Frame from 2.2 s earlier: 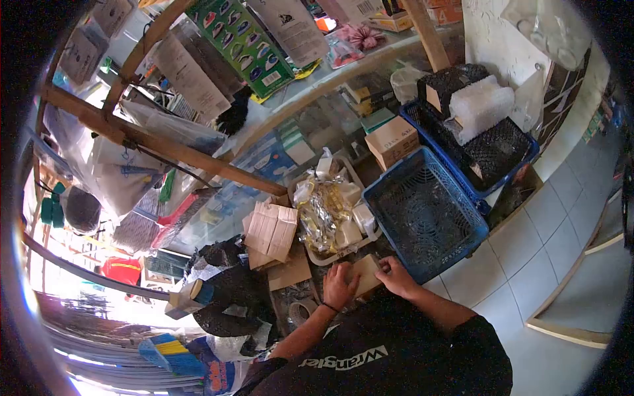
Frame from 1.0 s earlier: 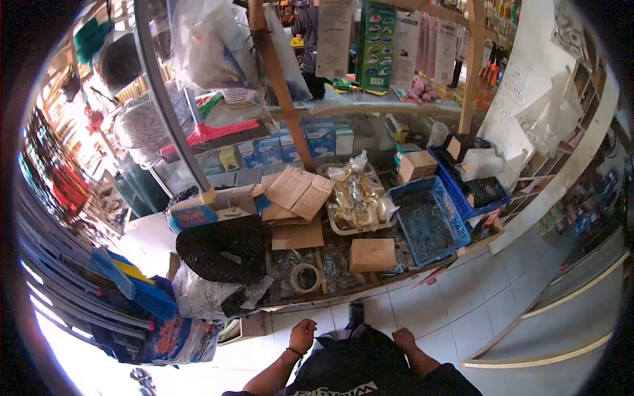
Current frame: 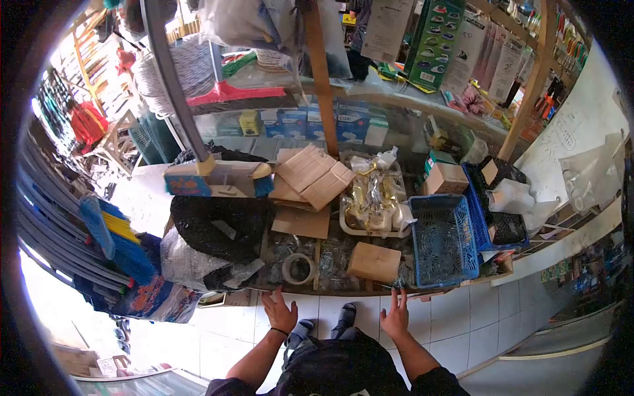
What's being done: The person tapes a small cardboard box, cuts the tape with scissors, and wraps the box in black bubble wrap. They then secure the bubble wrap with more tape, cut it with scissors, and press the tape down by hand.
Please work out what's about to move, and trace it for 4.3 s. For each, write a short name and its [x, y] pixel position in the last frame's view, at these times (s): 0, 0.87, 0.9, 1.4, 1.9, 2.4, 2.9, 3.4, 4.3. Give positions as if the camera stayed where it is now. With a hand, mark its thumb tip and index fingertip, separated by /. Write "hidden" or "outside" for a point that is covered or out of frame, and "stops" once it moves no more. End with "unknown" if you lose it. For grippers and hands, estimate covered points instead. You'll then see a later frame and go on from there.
small cardboard box: [374, 262] [374, 262] [374, 262] [374, 262] [368, 259] [368, 251] [366, 250] [382, 254] [330, 260]
left hand: [292, 305]/[278, 289] [312, 312]/[280, 287] [313, 312]/[281, 286] [311, 309]/[282, 286] [325, 310]/[312, 295] [344, 275]/[339, 251] [350, 276]/[348, 240] [326, 255]/[324, 241] [276, 290]/[273, 293]
right hand: [383, 311]/[395, 291] [372, 323]/[386, 291] [372, 322]/[386, 292] [391, 298]/[387, 285] [374, 277]/[373, 241] [376, 270]/[389, 227] [365, 268]/[382, 228] [397, 251]/[389, 244] [322, 270]/[318, 251]

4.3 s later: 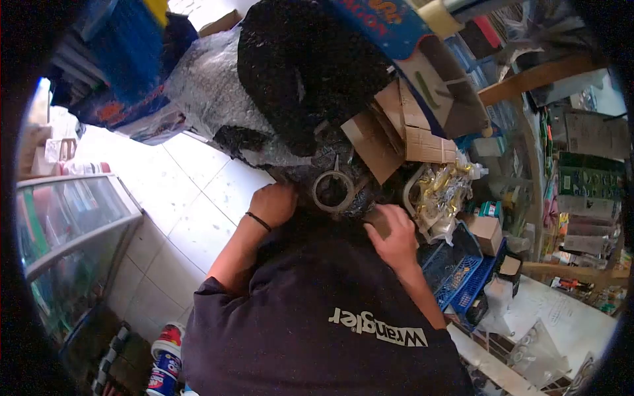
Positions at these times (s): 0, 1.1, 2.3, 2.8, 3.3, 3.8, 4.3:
small cardboard box: [379, 222] hidden hidden [387, 238] stops
roll of clear tape: [333, 191] [344, 208] [320, 258] [313, 263] [320, 252] [336, 246] [349, 246]
black-handled scissors: [336, 170] hidden hidden [336, 169] [364, 184] [404, 206] [421, 223]
left hand: [295, 198]/[286, 196] [334, 195]/[331, 186] [290, 225]/[290, 222] [282, 233]/[279, 229] [298, 205]/[299, 208] [329, 198]/[324, 201] [360, 200]/[356, 198]
right hand: [368, 228]/[382, 207] [350, 222]/[350, 217] [343, 220]/[339, 228] [321, 200]/[334, 190] [339, 200]/[350, 183] [411, 227]/[397, 199] [445, 244]/[418, 212]

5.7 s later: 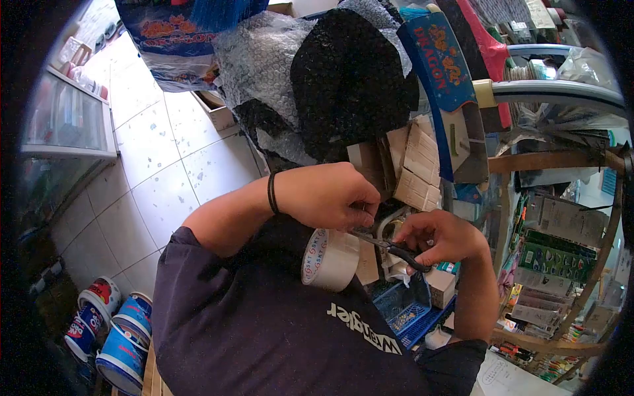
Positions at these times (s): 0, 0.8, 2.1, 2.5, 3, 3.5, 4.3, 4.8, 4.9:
roll of clear tape: [330, 259] [332, 261] [321, 257] [319, 261] [328, 269] [325, 255] [329, 208] stops
black-handled scissors: [392, 248] [387, 248] [391, 230] hidden hidden hidden hidden hidden hidden
left hand: [365, 223]/[363, 221] [371, 228]/[364, 224] [354, 182]/[350, 208] [345, 185]/[350, 213] [351, 205]/[356, 228] [319, 224]/[322, 203] [358, 317]/[388, 302] [346, 326]/[376, 323] [338, 316]/[367, 314]
right hand: [413, 270]/[398, 242] [406, 268]/[389, 242] [400, 250]/[390, 231] [323, 203]/[328, 199] [363, 267]/[348, 265] [335, 268]/[336, 263] [365, 324]/[351, 316] [351, 330]/[343, 327] [343, 321]/[337, 318]

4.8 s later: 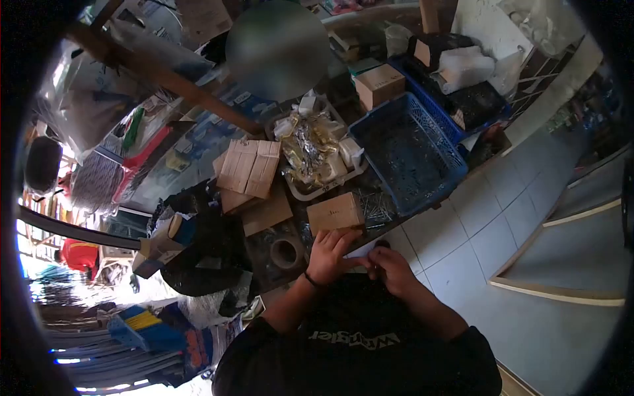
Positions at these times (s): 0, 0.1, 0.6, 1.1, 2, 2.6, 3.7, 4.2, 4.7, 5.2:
small cardboard box: [335, 215] [335, 215] [335, 215] [335, 215] [340, 216] [344, 213] [353, 217] [338, 219] stops
left hand: [363, 261]/[357, 232] [350, 270]/[344, 244] [281, 289]/[276, 280] [316, 246]/[306, 229] [336, 236]/[318, 209] [346, 236]/[317, 214] [320, 207]/[325, 192] [307, 218]/[312, 210] [314, 222]/[309, 217] [316, 223]/[313, 220]
right hand: [373, 252]/[369, 261] [361, 260]/[356, 267] [296, 258]/[297, 262] [340, 226]/[341, 230] [369, 223]/[368, 224] [361, 210]/[382, 198] [337, 196]/[329, 169] [367, 167]/[364, 169] [365, 204]/[365, 207] [363, 207]/[367, 207]

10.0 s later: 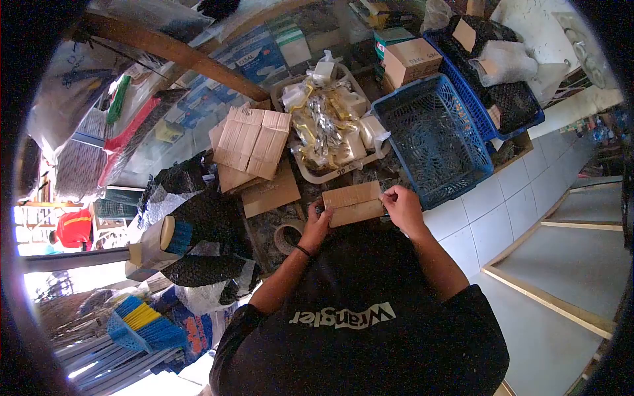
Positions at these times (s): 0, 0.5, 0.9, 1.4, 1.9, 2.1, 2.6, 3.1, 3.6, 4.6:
right hand: [381, 197]/[387, 196] [380, 196]/[388, 196] [381, 196]/[388, 195] [380, 196]/[388, 194] [378, 190]/[390, 193] [377, 187]/[388, 193] [382, 208]/[389, 206] [390, 204]/[388, 210] [385, 202]/[386, 212] [385, 191]/[387, 205]

